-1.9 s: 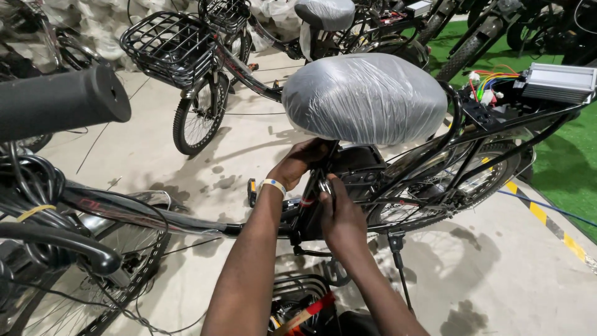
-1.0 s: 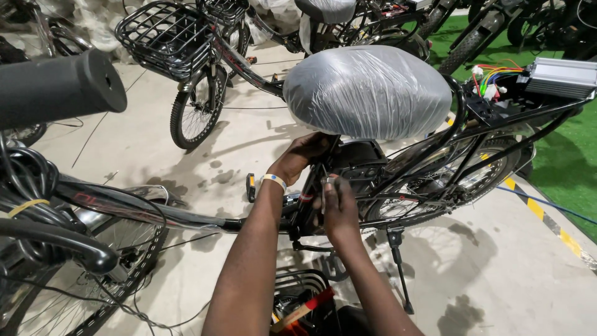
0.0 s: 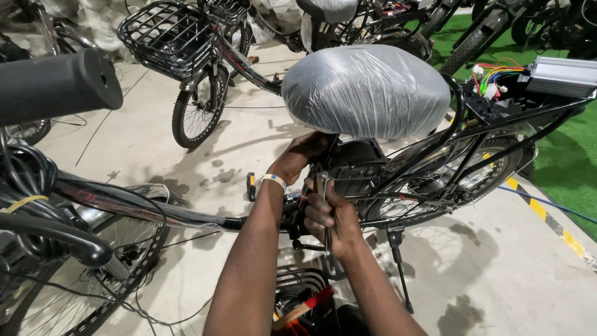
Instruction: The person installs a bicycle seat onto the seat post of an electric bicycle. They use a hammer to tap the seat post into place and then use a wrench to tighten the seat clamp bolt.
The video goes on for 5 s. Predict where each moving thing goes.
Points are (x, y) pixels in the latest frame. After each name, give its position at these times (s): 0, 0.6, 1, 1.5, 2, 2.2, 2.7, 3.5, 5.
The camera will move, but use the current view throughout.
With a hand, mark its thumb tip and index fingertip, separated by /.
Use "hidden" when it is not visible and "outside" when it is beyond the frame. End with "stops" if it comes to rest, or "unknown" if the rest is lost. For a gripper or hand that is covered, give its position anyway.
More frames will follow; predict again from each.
silver metal socket wrench: (326, 211) (322, 202) (327, 182) (321, 193) (318, 193) (318, 187) (320, 194) (317, 192) (309, 184)
right hand: (332, 179)/(311, 189) (326, 171)/(317, 169) (321, 178)/(323, 169) (333, 175)/(324, 169) (324, 179)/(318, 168) (323, 179)/(321, 171) (324, 179)/(320, 172) (320, 174)/(312, 169) (311, 187)/(318, 181)

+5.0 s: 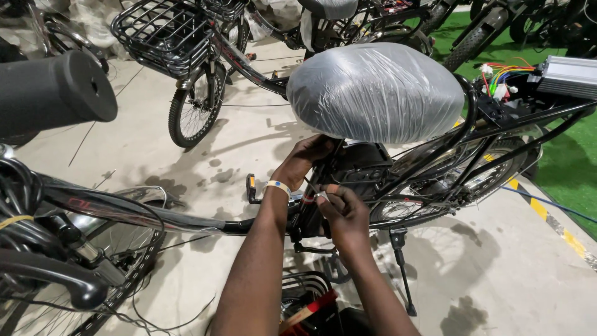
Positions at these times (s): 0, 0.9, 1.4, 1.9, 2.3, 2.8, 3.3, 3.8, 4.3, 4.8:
silver metal socket wrench: (319, 192) (337, 194) (333, 196) (330, 207) (329, 190) (330, 190) (337, 206) (336, 199) (328, 205) (343, 216)
right hand: (322, 196)/(328, 188) (327, 187)/(334, 176) (321, 191)/(325, 183) (321, 201)/(338, 192) (334, 192)/(336, 181) (328, 194)/(329, 186) (322, 216)/(339, 194) (337, 211)/(341, 196) (333, 188)/(321, 189) (333, 196)/(334, 190)

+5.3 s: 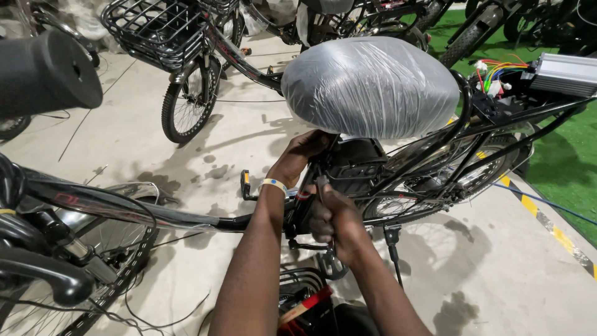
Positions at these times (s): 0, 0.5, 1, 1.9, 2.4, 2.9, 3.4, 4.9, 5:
silver metal socket wrench: (325, 198) (320, 197) (325, 184) (322, 190) (327, 181) (324, 195) (334, 184) (330, 181) (327, 181)
right hand: (330, 184)/(318, 197) (329, 186)/(319, 188) (324, 188)/(324, 182) (333, 177)/(314, 173) (323, 185)/(327, 172) (331, 178)/(323, 170) (333, 189)/(333, 175) (321, 186)/(327, 169) (322, 183)/(322, 166)

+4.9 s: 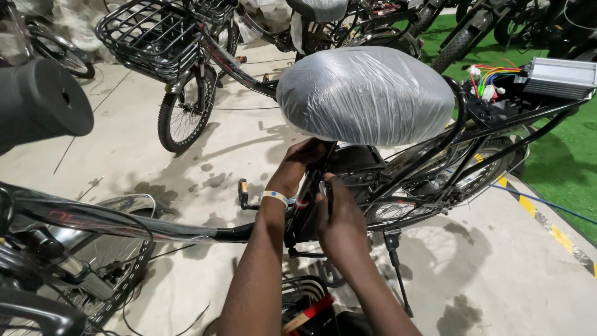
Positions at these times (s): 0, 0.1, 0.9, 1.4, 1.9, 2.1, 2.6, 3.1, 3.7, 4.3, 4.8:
silver metal socket wrench: (327, 191) (325, 191) (330, 192) (311, 202) (331, 198) (330, 199) (334, 198) (313, 197) (321, 182) (334, 190) (329, 209)
right hand: (318, 197)/(324, 178) (320, 193)/(319, 176) (323, 195)/(324, 175) (335, 181)/(315, 204) (323, 200)/(322, 179) (321, 200)/(319, 178) (325, 199)/(325, 178) (307, 201)/(310, 182) (333, 198)/(326, 185) (327, 196)/(324, 178) (332, 201)/(329, 187)

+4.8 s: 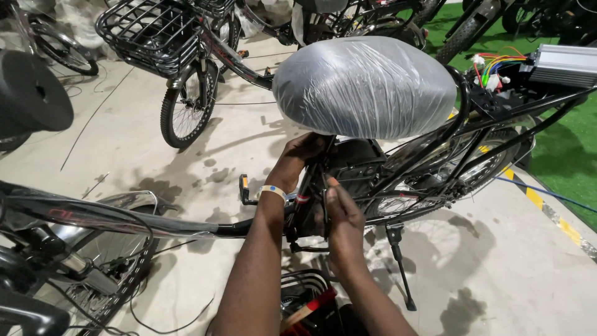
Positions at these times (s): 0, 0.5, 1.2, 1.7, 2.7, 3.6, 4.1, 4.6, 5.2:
silver metal socket wrench: (326, 200) (325, 194) (325, 177) (314, 197) (330, 194) (331, 193) (319, 187) (323, 208) (335, 199)
right hand: (329, 192)/(328, 178) (313, 192)/(317, 172) (331, 196)/(325, 176) (336, 180)/(312, 173) (321, 189)/(325, 176) (326, 183)/(320, 172) (327, 185)/(312, 189) (336, 190)/(317, 181) (326, 195)/(328, 179)

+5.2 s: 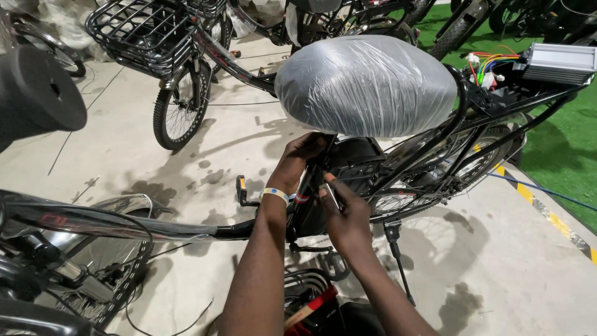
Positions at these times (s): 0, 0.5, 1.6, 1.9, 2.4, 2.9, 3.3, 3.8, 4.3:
silver metal socket wrench: (333, 196) (327, 195) (326, 184) (325, 184) (319, 198) (322, 193) (329, 197) (323, 190) (331, 184)
right hand: (324, 193)/(326, 177) (317, 195)/(330, 178) (340, 199)/(330, 180) (331, 196)/(326, 179) (335, 180)/(319, 177) (325, 196)/(324, 180) (316, 194)/(320, 178) (321, 192)/(321, 178) (324, 189)/(324, 169)

